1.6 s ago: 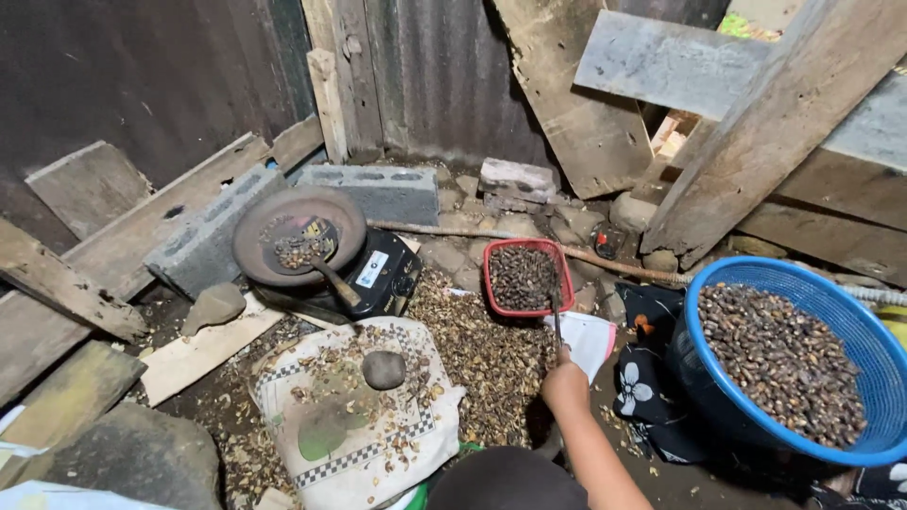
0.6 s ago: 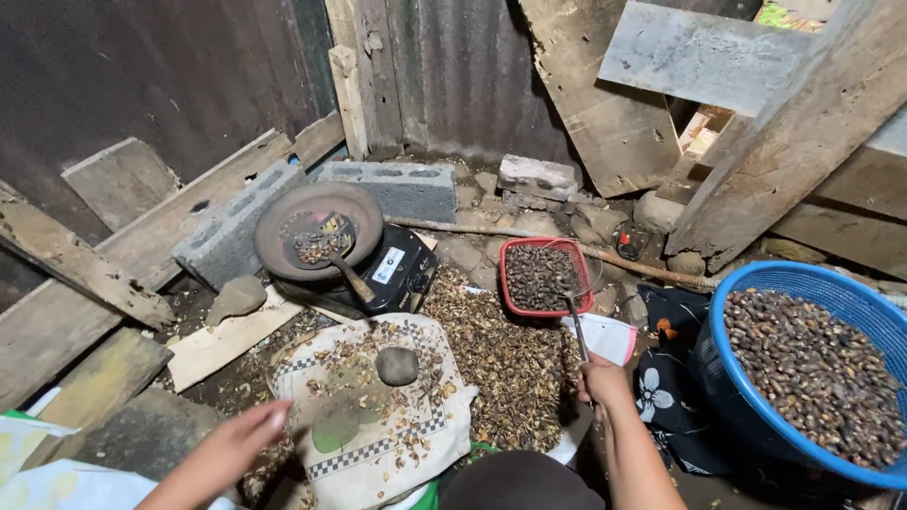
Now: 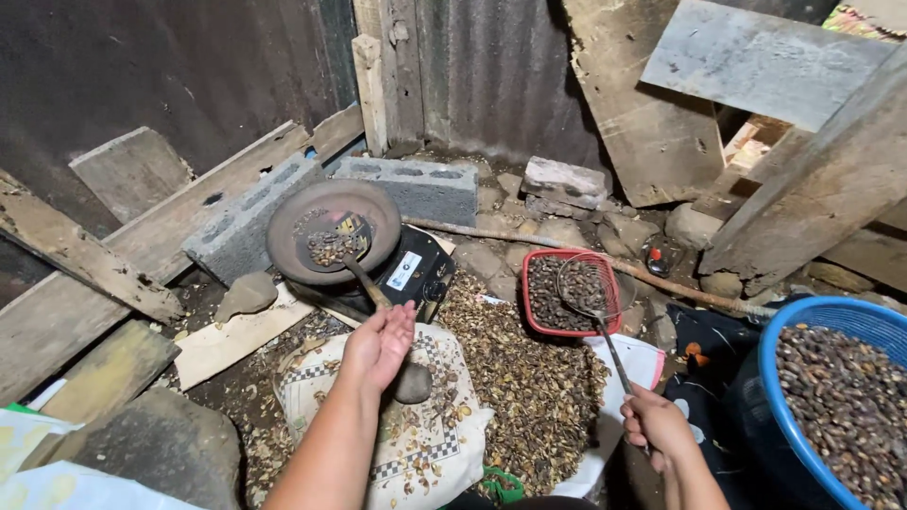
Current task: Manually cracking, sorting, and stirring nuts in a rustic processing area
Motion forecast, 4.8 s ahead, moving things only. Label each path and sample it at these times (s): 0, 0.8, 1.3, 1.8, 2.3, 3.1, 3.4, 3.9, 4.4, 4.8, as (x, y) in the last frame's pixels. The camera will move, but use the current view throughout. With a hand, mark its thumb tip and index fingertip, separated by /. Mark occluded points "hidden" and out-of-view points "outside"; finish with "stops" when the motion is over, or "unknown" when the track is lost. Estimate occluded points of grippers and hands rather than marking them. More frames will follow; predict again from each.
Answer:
wire skimmer with metal handle: (598, 320) (538, 268) (390, 234) (384, 231) (385, 222) (586, 297) (583, 288) stops
slotted spatula with wooden handle: (350, 261) (333, 244) (294, 232) (288, 237) (285, 241) (348, 260) (345, 257) (359, 236) (370, 239) (371, 242)
checker-bordered cloth with apple print: (390, 418) (390, 418) (390, 418) (390, 418) (390, 418) (390, 418) (390, 418) (399, 408) (410, 419) (413, 429)
left hand: (379, 309)/(395, 309) (329, 301)/(348, 304) (272, 292)/(297, 306) (257, 297)/(282, 310) (253, 301)/(278, 312) (346, 323)/(360, 330) (357, 341)/(357, 325) (314, 405)/(317, 386) (311, 417)/(303, 410) (305, 447)/(316, 464)
right hand: (631, 401)/(620, 389) (591, 336)/(581, 323) (414, 281)/(412, 261) (417, 281)/(413, 263) (423, 279)/(416, 253) (573, 371)/(585, 352) (400, 293)/(409, 292) (400, 267)/(397, 262) (406, 264)/(411, 247) (409, 398)/(395, 358)

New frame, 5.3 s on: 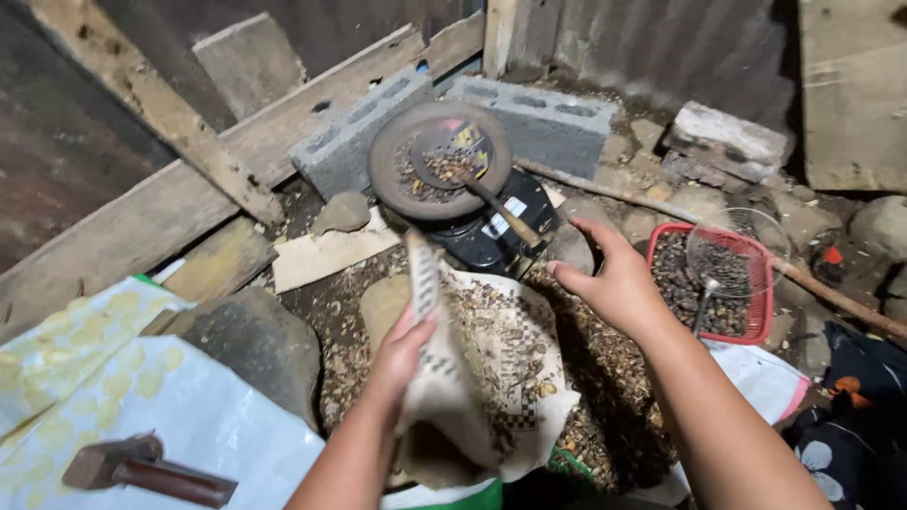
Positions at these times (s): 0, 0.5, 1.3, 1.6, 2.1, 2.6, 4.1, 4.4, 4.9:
slotted spatula with wooden handle: (472, 183) (472, 183) (464, 168) (451, 168) (457, 181) stops
round grey pounding stone: (570, 252) (553, 290) (475, 400) (475, 400) (475, 400) hidden (496, 341) (464, 353) (474, 333)
checker-bordered cloth with apple print: (475, 361) (479, 339) (478, 347) stops
handful of roasted nuts: hidden hidden hidden hidden hidden (424, 142) (433, 356) (431, 353) (426, 347)
left hand: (434, 319)/(422, 287) (420, 318)/(416, 280) (455, 365)/(461, 355) (419, 330)/(430, 322) (371, 303)/(379, 294) (376, 315)/(380, 299) (450, 356)/(444, 349) (438, 350)/(438, 337) (437, 347)/(431, 341)
right hand: (552, 271)/(570, 219) (541, 330)/(541, 273) (517, 205)/(516, 204) (531, 197)/(521, 194) (494, 165)/(508, 174) (425, 166)/(436, 139) (481, 356)/(484, 325) (453, 369)/(444, 338) (459, 355)/(462, 330)

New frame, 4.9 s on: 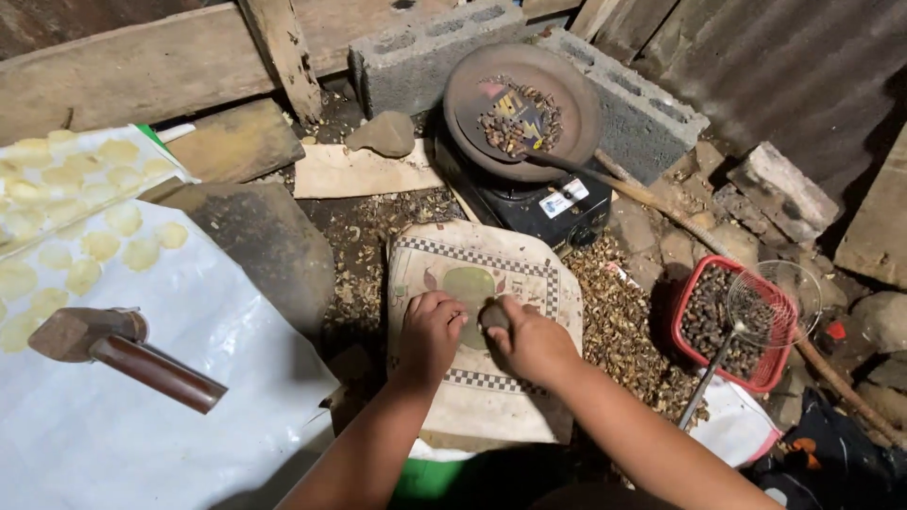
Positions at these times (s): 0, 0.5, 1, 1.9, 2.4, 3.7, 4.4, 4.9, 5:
round grey pounding stone: (495, 317) (480, 316) (486, 306) (486, 309) (479, 322) (457, 309) (472, 309) (460, 298) (460, 293)
left hand: (464, 321)/(461, 313) (455, 319)/(462, 306) (456, 315)/(456, 301) (451, 316)/(456, 304) (461, 317)/(457, 308) (443, 319)/(442, 303) (448, 313)/(443, 303) (450, 332)/(431, 292) (450, 332)/(431, 293)
right hand: (491, 337)/(498, 314) (485, 328)/(487, 297) (492, 319)/(496, 294) (487, 323)/(492, 294) (483, 337)/(483, 312) (461, 329)/(459, 299) (474, 326)/(470, 297) (466, 310)/(467, 283) (459, 319)/(461, 292)

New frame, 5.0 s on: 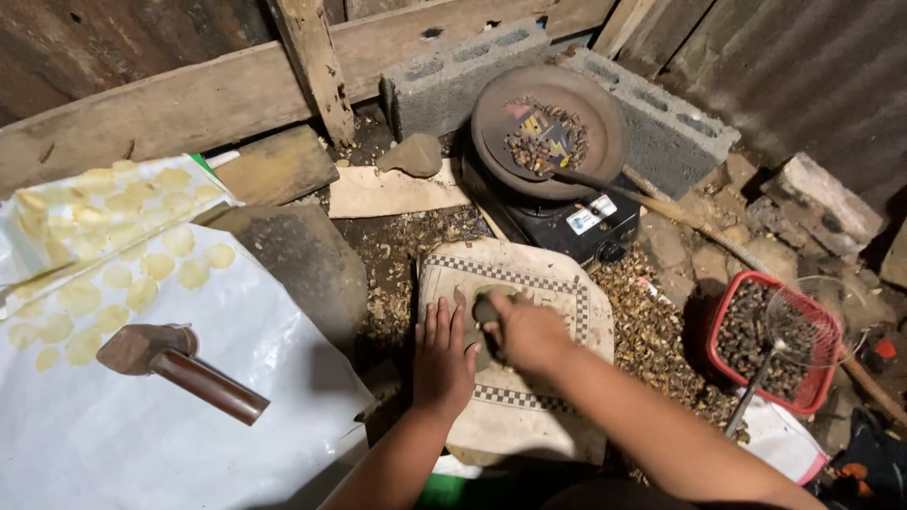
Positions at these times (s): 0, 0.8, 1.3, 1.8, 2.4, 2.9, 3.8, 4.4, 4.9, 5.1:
round grey pounding stone: (488, 310) (549, 312) stops
handful of roasted nuts: (507, 354) (507, 354) (507, 354) (512, 341) (540, 362) (533, 358) (553, 379) (536, 372) (528, 360) (538, 366)
left hand: (478, 349)/(460, 310) (470, 350)/(456, 318) (456, 339)/(465, 332) (502, 376)/(509, 373) (484, 364)/(477, 380) (483, 362)/(483, 370) (522, 385)/(523, 381) (488, 339)/(477, 358) (502, 364)/(500, 360) (499, 352)/(509, 355)
right hand: (488, 337)/(489, 310) (510, 353)/(516, 346) (497, 336)/(492, 333) (513, 344)/(515, 337) (540, 391)/(537, 377) (522, 376)/(523, 365) (520, 368)/(520, 388) (555, 388)/(555, 381) (588, 378)/(585, 373) (585, 379)/(583, 373)

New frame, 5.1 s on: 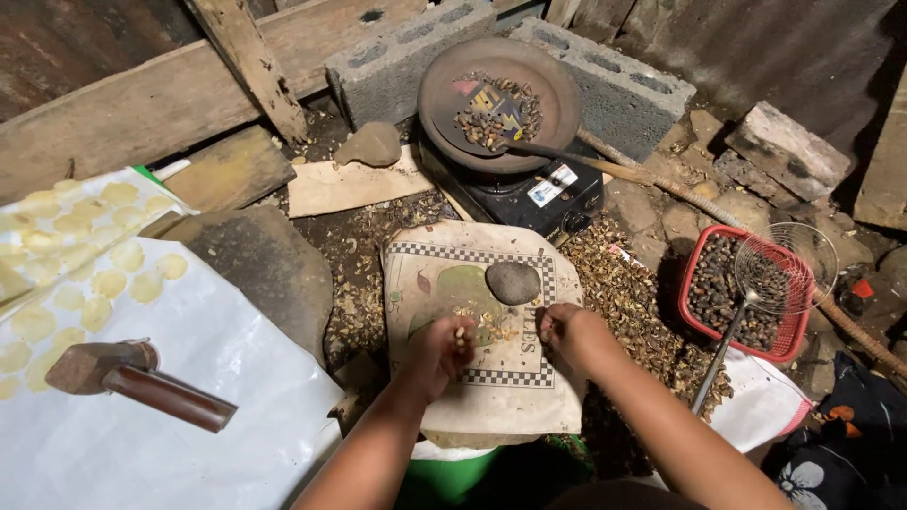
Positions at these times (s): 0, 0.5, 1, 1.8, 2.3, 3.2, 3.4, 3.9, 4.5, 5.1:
short hammer with brown handle: (136, 382) (136, 382) (134, 388) (85, 268) (116, 309) (124, 316) (101, 306) (47, 289) (51, 318) (62, 345)
handful of roasted nuts: (461, 336) (439, 347) hidden hidden hidden hidden hidden hidden hidden hidden
left hand: (459, 325)/(470, 326) (442, 318)/(451, 319) outside (81, 337)/(77, 333) (94, 354)/(83, 351) (62, 381)/(43, 373) (44, 393)/(34, 382) (68, 363)/(63, 355) (79, 370)/(70, 363) (11, 426)/outside
right hand: (551, 340)/(549, 334) (477, 323)/(475, 284) (150, 415)/(178, 375) (69, 305)/(93, 298) (91, 327)/(144, 303) (112, 328)/(153, 312) (94, 324)/(135, 309) (47, 326)/(82, 323) (50, 352)/(92, 339) (60, 360)/(109, 337)

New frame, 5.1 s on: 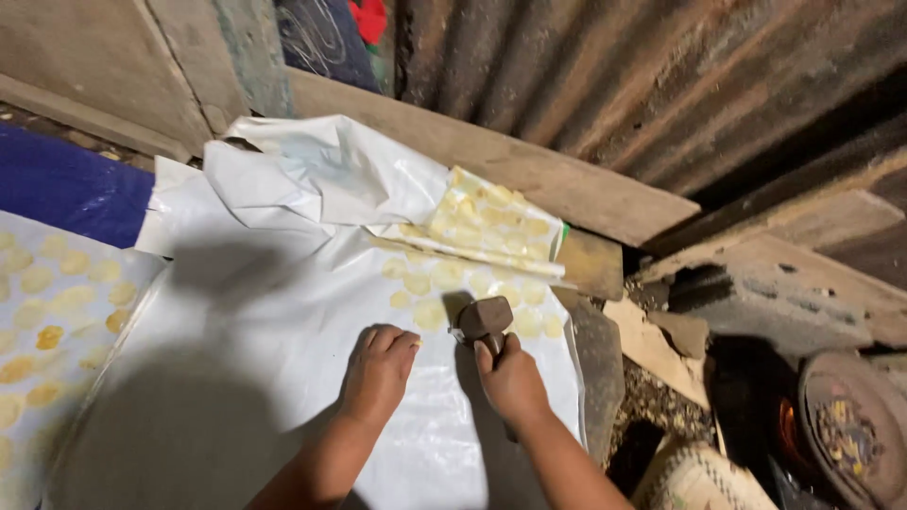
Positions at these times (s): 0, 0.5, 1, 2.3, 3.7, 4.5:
slotted spatula with wooden handle: (860, 484) (860, 484) (860, 484) (860, 484) outside outside
short hammer with brown handle: (490, 337) (499, 327) (465, 330) (459, 339) outside outside
left hand: (416, 351)/(416, 341) (438, 344)/(437, 337) (401, 362)/(405, 351) (406, 350)/(409, 326) (617, 494)/(663, 496) outside
right hand: (480, 345)/(499, 350) (502, 337)/(508, 347) (464, 347)/(481, 352) (456, 350)/(476, 355) outside outside

